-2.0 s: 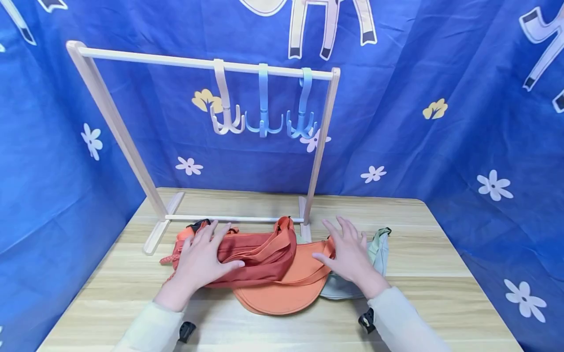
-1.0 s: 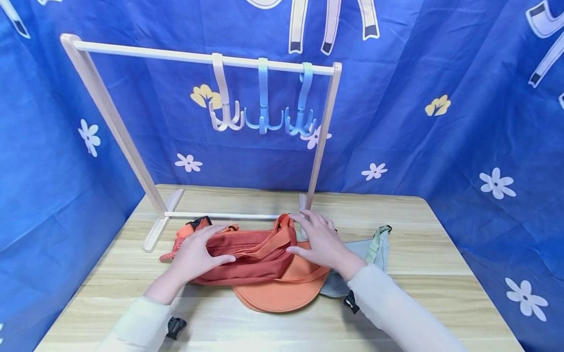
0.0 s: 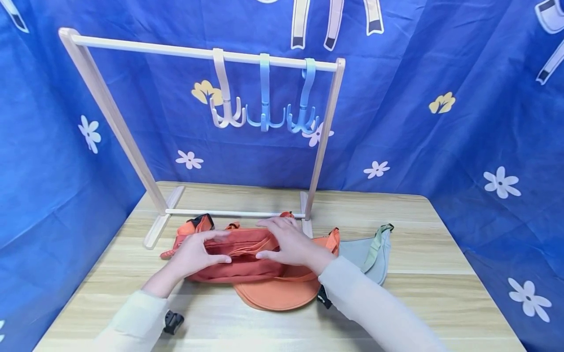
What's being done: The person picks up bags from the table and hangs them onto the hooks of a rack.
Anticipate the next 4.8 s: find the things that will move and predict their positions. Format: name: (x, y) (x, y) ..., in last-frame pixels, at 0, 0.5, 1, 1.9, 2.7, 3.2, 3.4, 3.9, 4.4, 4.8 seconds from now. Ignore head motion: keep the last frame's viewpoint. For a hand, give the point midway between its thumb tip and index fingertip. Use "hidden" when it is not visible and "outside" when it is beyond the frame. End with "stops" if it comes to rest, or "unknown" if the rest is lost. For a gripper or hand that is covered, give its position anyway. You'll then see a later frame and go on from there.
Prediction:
dark red waist bag: (238, 255) (238, 255) (238, 255) (235, 259) (234, 261) (232, 260) (231, 263) (230, 266) (231, 268) (229, 256)
left hand: (215, 248) (215, 250) (214, 253) (209, 246) (205, 225) (199, 209) (198, 201) (194, 184) (188, 168) (186, 151)
right hand: (240, 240) (235, 246) (235, 248) (239, 241) (241, 223) (238, 209) (237, 203) (232, 191) (226, 178) (219, 165)

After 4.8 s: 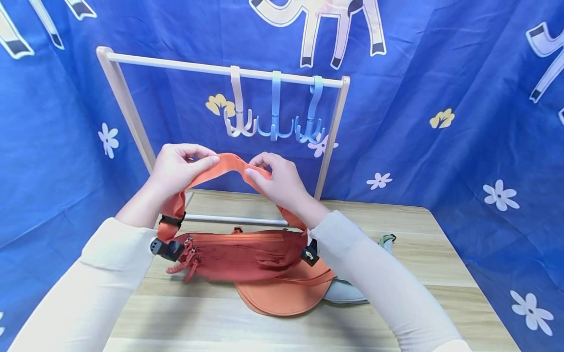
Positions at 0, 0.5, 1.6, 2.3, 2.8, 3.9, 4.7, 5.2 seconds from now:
dark red waist bag: (240, 255) (236, 242) (232, 224) (231, 224) (230, 224) (238, 225) stops
left hand: (202, 156) (197, 137) (198, 101) (199, 113) (197, 119) (197, 157) (212, 204) (227, 234)
right hand: (232, 170) (227, 153) (224, 121) (225, 131) (222, 137) (246, 165) (272, 198) (283, 218)

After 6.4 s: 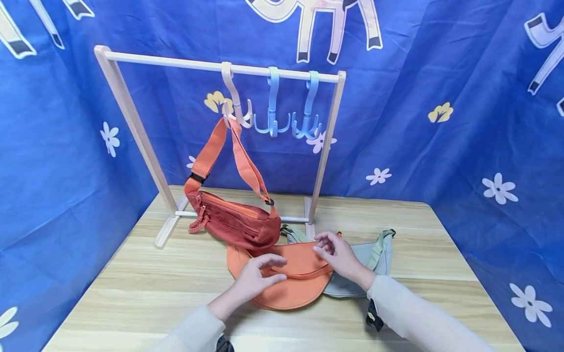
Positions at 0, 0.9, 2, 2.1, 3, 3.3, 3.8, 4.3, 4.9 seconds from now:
orange crescent bag: (281, 274) (281, 274) (281, 275) (281, 275) (288, 288) (288, 294) (292, 304) (292, 308) (290, 291)
left hand: (270, 270) (271, 267) (270, 277) (271, 277) (280, 272) (283, 267) (287, 253) (281, 227) (274, 198)
right hand: (300, 245) (296, 262) (299, 272) (300, 272) (310, 262) (313, 256) (317, 243) (311, 225) (299, 199)

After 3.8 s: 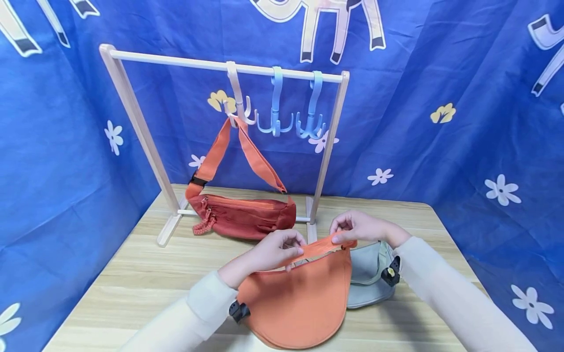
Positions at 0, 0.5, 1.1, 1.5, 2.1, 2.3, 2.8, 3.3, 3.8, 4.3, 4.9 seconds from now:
orange crescent bag: (294, 303) (294, 307) (292, 290) (287, 272) (277, 248) (275, 242) (271, 232) (270, 230) (271, 229) (270, 231) (270, 235)
left hand: (290, 252) (283, 226) (277, 198) (269, 180) (254, 153) (250, 144) (248, 121) (248, 109) (251, 109) (253, 110) (253, 122)
right hand: (319, 243) (313, 225) (302, 199) (295, 182) (281, 155) (278, 146) (273, 124) (273, 113) (275, 113) (275, 116) (274, 129)

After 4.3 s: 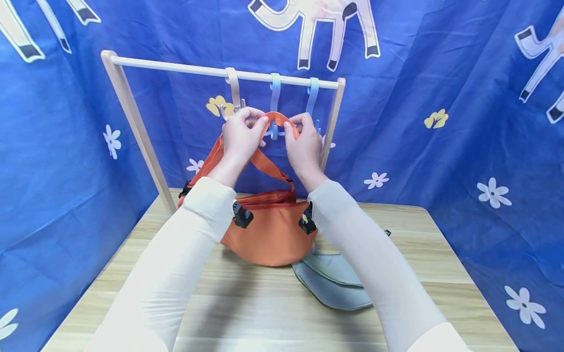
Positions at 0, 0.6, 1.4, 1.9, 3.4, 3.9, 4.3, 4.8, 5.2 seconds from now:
left hand: (252, 115) (252, 127) (239, 150) (236, 173) (289, 237) (308, 252) (321, 262) (328, 268) (327, 268)
right hand: (274, 120) (273, 133) (275, 157) (279, 179) (309, 233) (326, 245) (334, 255) (341, 262) (347, 262)

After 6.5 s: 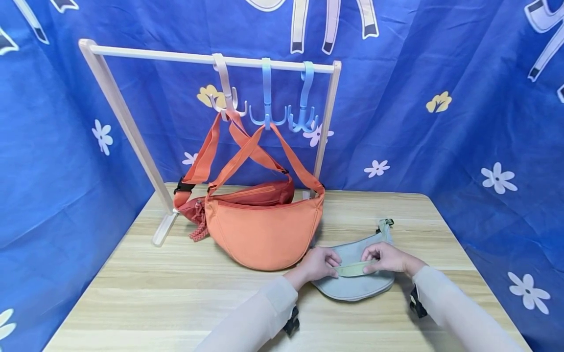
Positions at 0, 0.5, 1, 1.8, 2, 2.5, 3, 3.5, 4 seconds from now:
gray-green crescent bag: (352, 270) (358, 277) (367, 281) (372, 289) (372, 290) (374, 293) (376, 296) (359, 284) (342, 267)
left hand: (325, 272) (336, 279) (346, 280) (351, 256) (348, 246) (347, 225) (342, 204) (330, 182) (312, 160)
right hand: (350, 270) (357, 268) (366, 266) (375, 245) (374, 236) (371, 212) (366, 191) (356, 171) (336, 151)

